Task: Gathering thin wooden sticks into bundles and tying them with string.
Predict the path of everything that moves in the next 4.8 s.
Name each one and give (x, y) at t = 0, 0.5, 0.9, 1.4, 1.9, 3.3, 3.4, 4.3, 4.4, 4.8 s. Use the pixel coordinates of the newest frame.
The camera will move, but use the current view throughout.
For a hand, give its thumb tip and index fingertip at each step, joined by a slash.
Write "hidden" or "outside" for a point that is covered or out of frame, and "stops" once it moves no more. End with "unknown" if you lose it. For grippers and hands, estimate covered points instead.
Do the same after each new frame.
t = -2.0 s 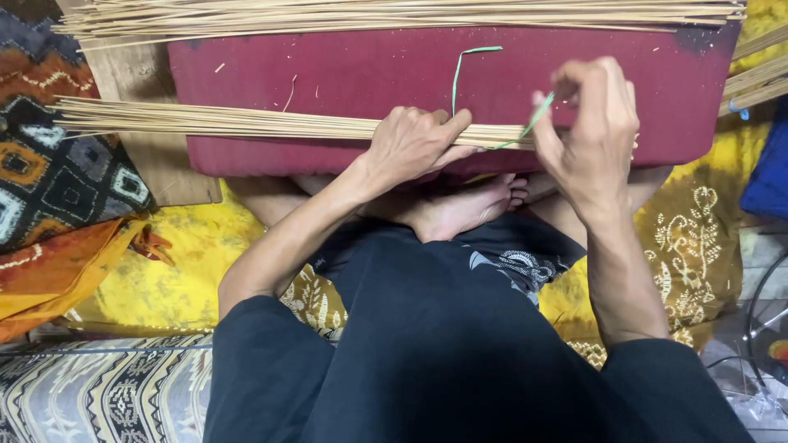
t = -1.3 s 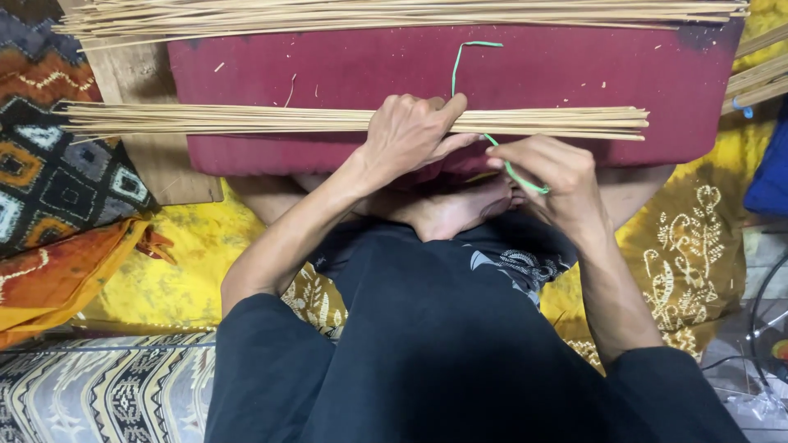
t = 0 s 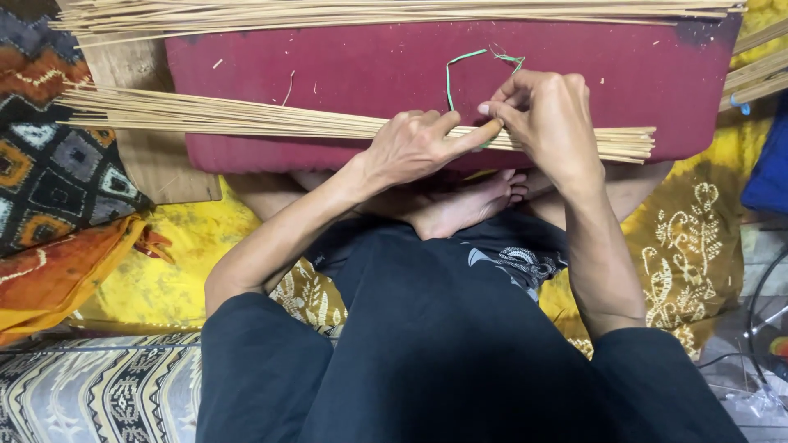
bundle of thin wooden sticks: (353, 127) (360, 116) (365, 113) (357, 118) (351, 123) (353, 120) (355, 120) (344, 121) (349, 118) (353, 116)
green string: (489, 129) (479, 118) (480, 114) (483, 121) (484, 125) (481, 122) (480, 120) stops
left hand: (456, 124)/(496, 122) (472, 126)/(489, 103) (471, 119)/(492, 95) (472, 124)/(485, 109) (475, 128)/(477, 109) (472, 126)/(483, 112) (470, 126)/(481, 112) (465, 134)/(475, 124) (468, 128)/(476, 117) (469, 122)/(473, 113)
right hand: (474, 104)/(492, 110) (521, 156)/(533, 188) (480, 137)/(473, 142) (483, 138)/(498, 139) (485, 92)/(505, 108) (506, 123)/(513, 124) (476, 132)/(496, 120) (507, 190)/(513, 191) (494, 178)/(500, 190) (459, 152)/(479, 139)

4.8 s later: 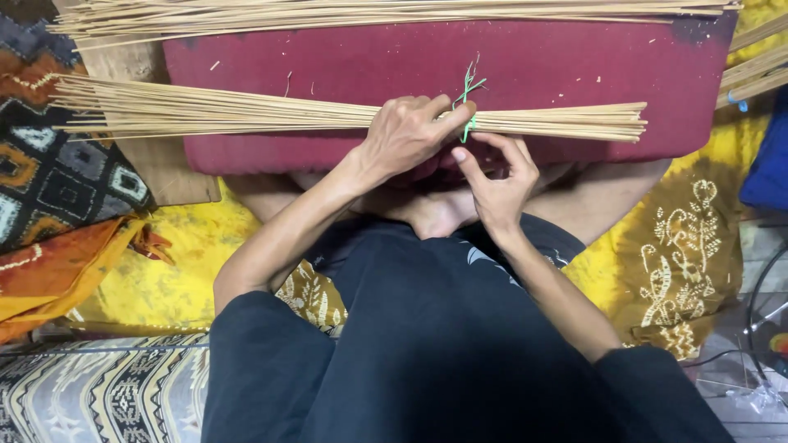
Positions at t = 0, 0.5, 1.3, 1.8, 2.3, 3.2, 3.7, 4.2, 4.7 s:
green string: (469, 122) (474, 118) (467, 123) (467, 128) (471, 127) (468, 124) (471, 111) (467, 110) (466, 106)
left hand: (464, 121)/(468, 111) (460, 127)/(469, 108) (464, 126)/(466, 110) (466, 125)/(457, 116) (471, 125)/(464, 112) (463, 126)/(469, 113) (462, 121)/(466, 107) (463, 116)/(455, 103) (460, 115)/(454, 102)
right hand: (455, 150)/(474, 138) (484, 140)/(487, 136) (483, 170)/(517, 135) (491, 83)/(506, 98) (481, 81)/(471, 107) (466, 104)/(462, 92) (488, 85)/(507, 70) (471, 131)/(485, 153) (470, 135)/(480, 148)

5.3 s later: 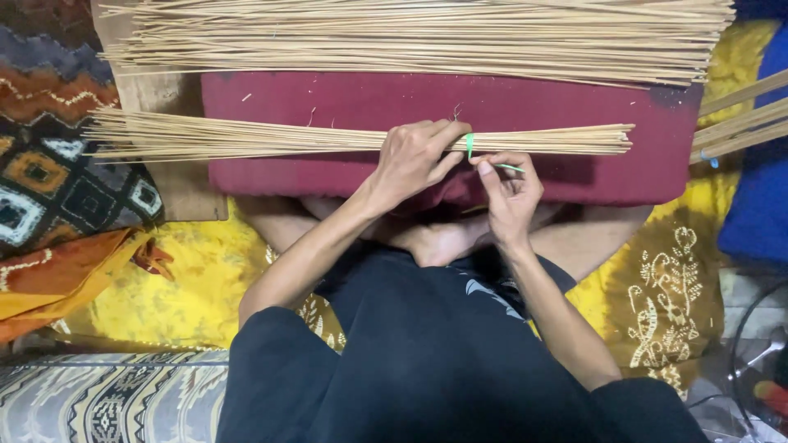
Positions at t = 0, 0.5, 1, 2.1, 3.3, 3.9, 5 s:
bundle of thin wooden sticks: (359, 140) (366, 142) (370, 149) (351, 155) (353, 155) (333, 156) (322, 162)
green string: (469, 144) (471, 138) (469, 150) (472, 152) (469, 149) (468, 124) (464, 144)
left hand: (462, 151)/(467, 136) (465, 149)/(471, 131) (466, 154)/(470, 143) (481, 134)/(473, 129) (475, 125)/(461, 132) (475, 128)/(465, 131) (462, 109)/(454, 92)
right hand: (483, 161)/(489, 160) (480, 154)/(487, 157) (481, 154)/(484, 160) (474, 156)/(474, 135) (495, 147)/(494, 141) (467, 144)/(466, 143) (479, 124)/(479, 130)

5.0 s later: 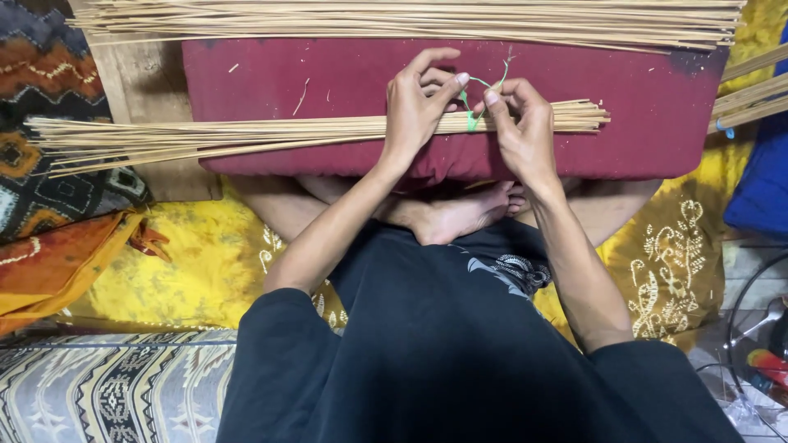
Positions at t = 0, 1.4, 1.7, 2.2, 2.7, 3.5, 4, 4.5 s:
green string: (470, 114) (478, 118) (474, 125) (472, 127) (465, 131) stops
left hand: (468, 76)/(460, 56) (485, 117)/(478, 109) (484, 114)/(472, 103) (484, 118)/(473, 107) (479, 95)/(467, 123) (475, 95)/(472, 110) (467, 94)/(467, 101) (463, 85)/(462, 101)
right hand: (487, 92)/(487, 98) (485, 100)/(484, 89) (482, 109)/(482, 98) (472, 123)/(470, 109) (473, 124)/(472, 114) (477, 111)/(477, 106) (474, 101)/(473, 101) (474, 102)/(476, 102)

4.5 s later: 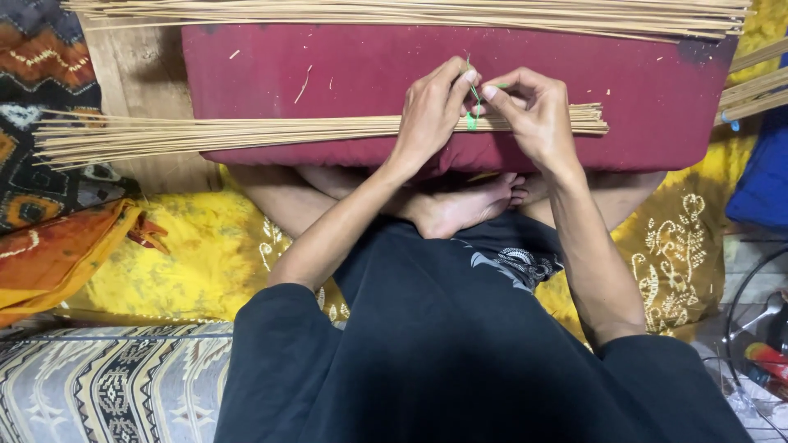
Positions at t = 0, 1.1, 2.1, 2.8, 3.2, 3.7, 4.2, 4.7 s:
bundle of thin wooden sticks: (320, 128) (320, 128) (320, 128) (320, 128) (320, 128) (322, 129) (336, 130) (317, 119)
left hand: (471, 72)/(470, 89) (472, 80)/(467, 85) (471, 82)/(468, 87) (460, 72)/(451, 82) (461, 68)/(453, 75) (464, 108)/(454, 87) (467, 130)/(466, 115) (452, 148)/(447, 129)
right hand: (482, 90)/(484, 91) (477, 86)/(473, 92) (474, 117)/(468, 108) (472, 141)/(484, 146) (467, 148)/(481, 149) (507, 135)/(503, 87) (504, 133)/(506, 109) (532, 152)/(545, 145)

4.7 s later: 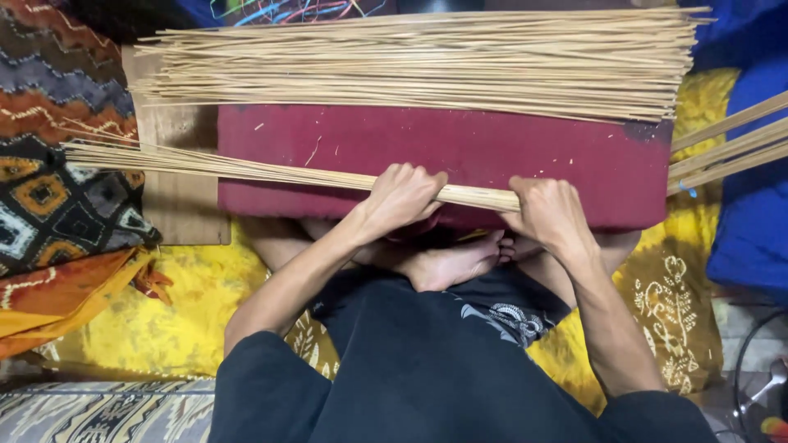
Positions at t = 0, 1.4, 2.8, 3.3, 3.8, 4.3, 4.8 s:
bundle of thin wooden sticks: (320, 177) (272, 186) (263, 194) (273, 183) (279, 179) stops
left hand: (438, 204)/(433, 188) (424, 205)/(419, 198) (423, 201)/(421, 203) (411, 191)/(410, 189) (418, 187)/(417, 186) (416, 183)/(416, 182) (425, 182)/(424, 184)
right hand: (508, 209)/(519, 202) (553, 178)/(524, 162) (543, 197)/(515, 165) (604, 178)/(526, 141) (593, 176)/(528, 129) (613, 164)/(539, 119) (552, 183)/(533, 130)

